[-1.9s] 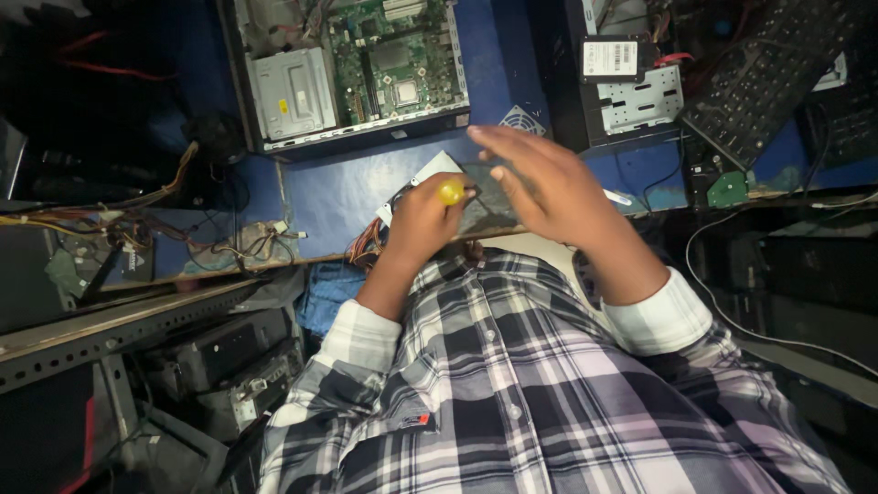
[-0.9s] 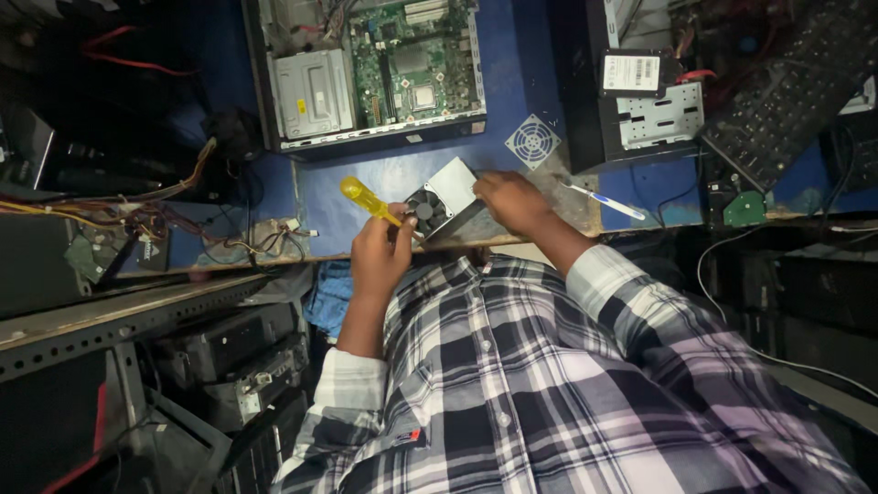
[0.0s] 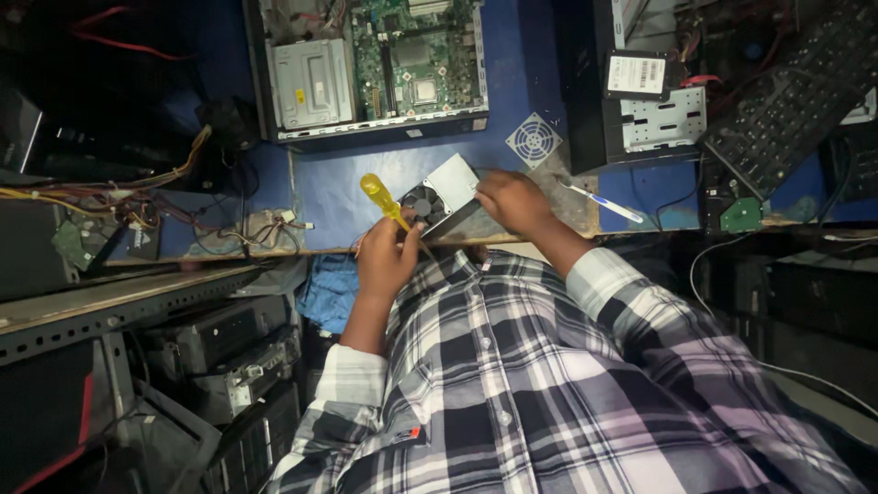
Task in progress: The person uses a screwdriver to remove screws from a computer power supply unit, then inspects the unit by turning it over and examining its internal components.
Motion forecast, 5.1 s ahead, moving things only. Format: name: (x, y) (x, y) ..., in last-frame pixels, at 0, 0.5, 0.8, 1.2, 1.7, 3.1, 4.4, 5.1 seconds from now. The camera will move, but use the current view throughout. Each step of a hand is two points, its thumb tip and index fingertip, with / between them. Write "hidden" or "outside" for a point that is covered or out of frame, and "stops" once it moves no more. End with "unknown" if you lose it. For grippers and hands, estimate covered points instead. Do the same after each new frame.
yellow-handled screwdriver: (398, 217) (398, 221) (376, 225) (348, 234) (346, 211) (329, 220) stops
silver metal power supply cover with yellow sticker: (442, 192) (444, 187) (444, 187) (444, 187) (441, 197) (440, 188) (475, 240) (478, 248)
small black cooling fan: (423, 206) (425, 198) (425, 198) (425, 198) (424, 208) hidden hidden (462, 256)
left hand: (418, 227)/(409, 216) (418, 228)/(411, 215) (393, 227)/(386, 212) (357, 241)/(343, 232) (336, 222)/(333, 217) (416, 228)/(393, 186) (450, 283)/(435, 243) (416, 244)/(394, 217)
right hand: (477, 198)/(481, 192) (494, 166)/(496, 160) (528, 93)/(535, 91) (546, 65)/(548, 63) (462, 193)/(456, 149) (456, 201)/(476, 152) (490, 203)/(483, 204) (501, 222)/(492, 206)

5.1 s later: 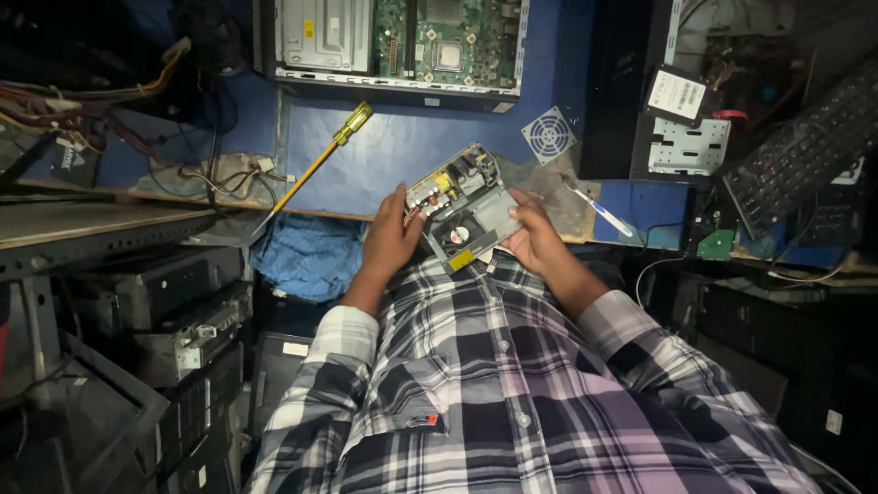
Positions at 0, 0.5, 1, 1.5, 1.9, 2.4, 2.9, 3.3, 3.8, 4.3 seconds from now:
power supply unit with circuit board and wires: (451, 184) (453, 183) (442, 179) (450, 177) (453, 178) (459, 170) (469, 176) (467, 177) (474, 174) (461, 154)
silver metal power supply cover with yellow sticker: (475, 229) (473, 229) (463, 198) (447, 169) (449, 171) (462, 167) (472, 173) (470, 173) (476, 171) (467, 153)
small black cooling fan: (458, 235) (457, 233) (453, 218) (450, 203) (452, 203) (424, 167) (435, 178) (438, 190) hidden hidden
left hand: (421, 216)/(401, 183) (421, 216)/(403, 181) (374, 191)/(399, 182) (424, 208)/(402, 175) (428, 214)/(419, 186) (364, 157)/(420, 166) (369, 168)/(427, 174) (389, 192)/(426, 189) (470, 230)/(439, 184) (474, 224)/(426, 168)
right hand: (514, 209)/(504, 190) (513, 203)/(500, 191) (493, 180)/(509, 168) (492, 150)/(505, 140) (503, 147)/(495, 164) (529, 166)/(525, 133) (539, 170)/(535, 134) (527, 171)/(527, 136) (522, 142)/(485, 136) (444, 155)/(497, 117)

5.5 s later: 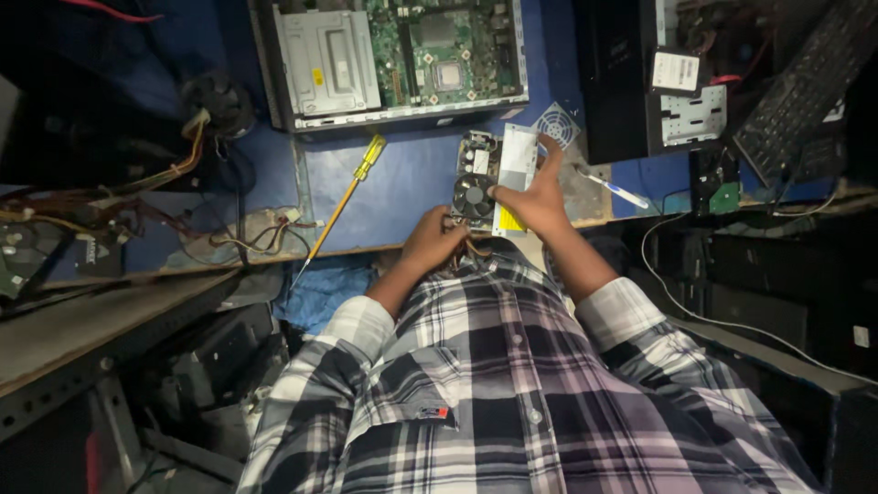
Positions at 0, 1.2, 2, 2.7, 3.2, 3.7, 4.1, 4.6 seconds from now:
power supply unit with circuit board and wires: (476, 178) (479, 177) (497, 175) stops
silver metal power supply cover with yellow sticker: (514, 178) (494, 176) (548, 182) (553, 186) (544, 184) stops
small black cooling fan: (475, 196) hidden (499, 194) (508, 196) (479, 196) (460, 199) (459, 195) (471, 193)
left hand: (466, 228)/(455, 215) (470, 220)/(467, 211) (490, 212)/(477, 203) (503, 212)/(488, 204) (454, 203)/(455, 206) (431, 202)/(437, 205) (429, 191)/(439, 195) (443, 185)/(452, 187)
right hand: (495, 192)/(541, 137) (511, 196)/(508, 194) (566, 195)/(548, 189) (573, 199)/(561, 198) (561, 194)/(548, 197) (550, 194)/(538, 195) stops

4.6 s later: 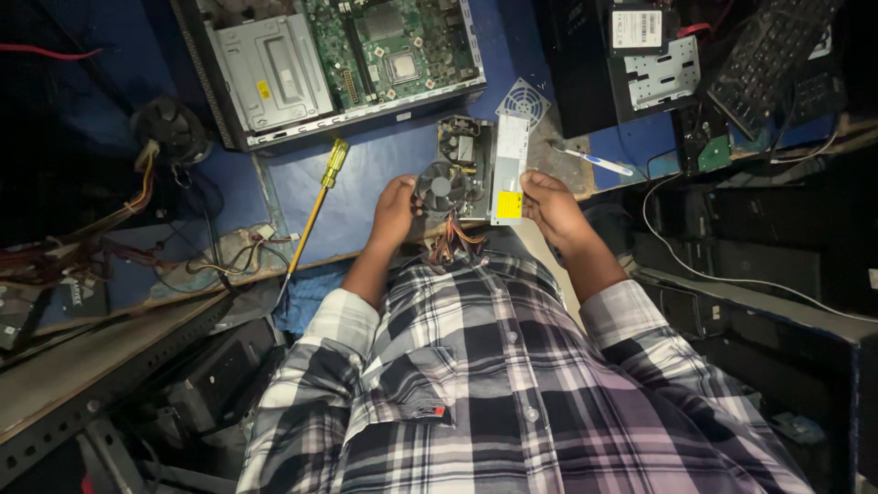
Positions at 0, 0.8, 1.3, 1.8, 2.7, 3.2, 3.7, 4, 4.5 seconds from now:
power supply unit with circuit board and wires: (462, 169) (468, 166) (471, 172) (466, 171) (449, 177) (443, 179) (448, 178) (457, 178) (433, 176)
silver metal power supply cover with yellow sticker: (509, 167) (524, 170) (519, 174) (517, 173) (490, 171) (489, 172) (489, 173) (508, 174) (485, 175)
small black cooling fan: (440, 187) (468, 186) (474, 196) (440, 194) (452, 218) (461, 225) (460, 228) (482, 228) (472, 223)
left hand: (410, 183)/(420, 182) (457, 175)/(438, 151) (465, 195)/(459, 163) (428, 197)/(422, 186) (460, 243)/(446, 218) (470, 264)/(468, 239) (444, 238)/(447, 225) (446, 212)/(426, 195) (435, 216)/(421, 205)
right hand: (524, 178)/(510, 180) (545, 178)/(537, 181) (539, 183)/(542, 169) (497, 202)/(539, 149) (474, 203)/(508, 150) (471, 203)/(495, 158) (468, 207)/(496, 155) (494, 202)/(510, 156) (492, 204)/(491, 166)

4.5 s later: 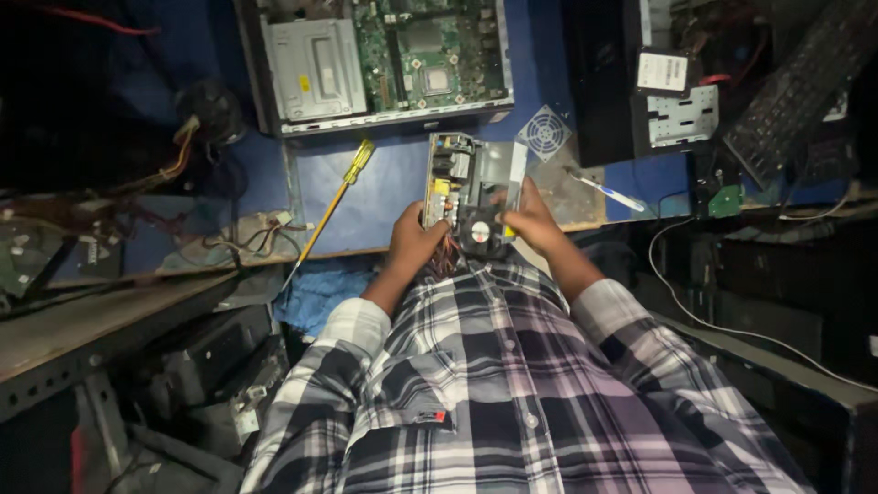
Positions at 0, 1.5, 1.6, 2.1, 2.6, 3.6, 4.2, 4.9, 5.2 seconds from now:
silver metal power supply cover with yellow sticker: (498, 188) (489, 198) (490, 198) (485, 199) stops
left hand: (447, 220)/(434, 209) (443, 242)/(417, 204) (443, 242)/(418, 205) (442, 236)/(419, 209) (467, 223)/(471, 204) (461, 240)/(470, 215) (440, 261)/(399, 234) (442, 255)/(415, 225) (443, 255)/(417, 225)
right hand: (502, 216)/(505, 181) (478, 161)/(471, 137) (482, 160)/(476, 133) (509, 207)/(527, 180) (513, 244)/(513, 220) (492, 241)/(505, 237) (469, 246)/(480, 202) (466, 249)/(479, 215) (470, 251)/(483, 212)

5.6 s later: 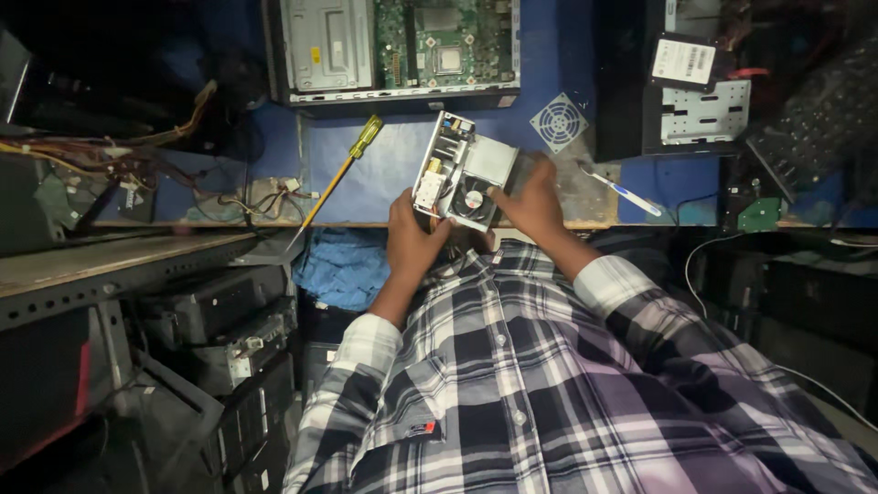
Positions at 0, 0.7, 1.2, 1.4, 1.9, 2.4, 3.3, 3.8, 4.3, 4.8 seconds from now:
left hand: (448, 222)/(409, 189) (434, 213)/(403, 184) (433, 212)/(408, 189) (435, 211)/(409, 189) (434, 216)/(406, 192) (429, 199)/(398, 188) (436, 203)/(416, 195) (426, 203)/(415, 197) (426, 200)/(403, 185) (468, 221)/(455, 188)
right hand: (492, 190)/(530, 154) (486, 210)/(497, 211) outside/(521, 464) (661, 468)/(644, 453) (640, 442)/(665, 440) (484, 203)/(508, 206) (487, 200)/(500, 173) (466, 210)/(495, 172) (471, 219)/(494, 172) (472, 216)/(488, 164)

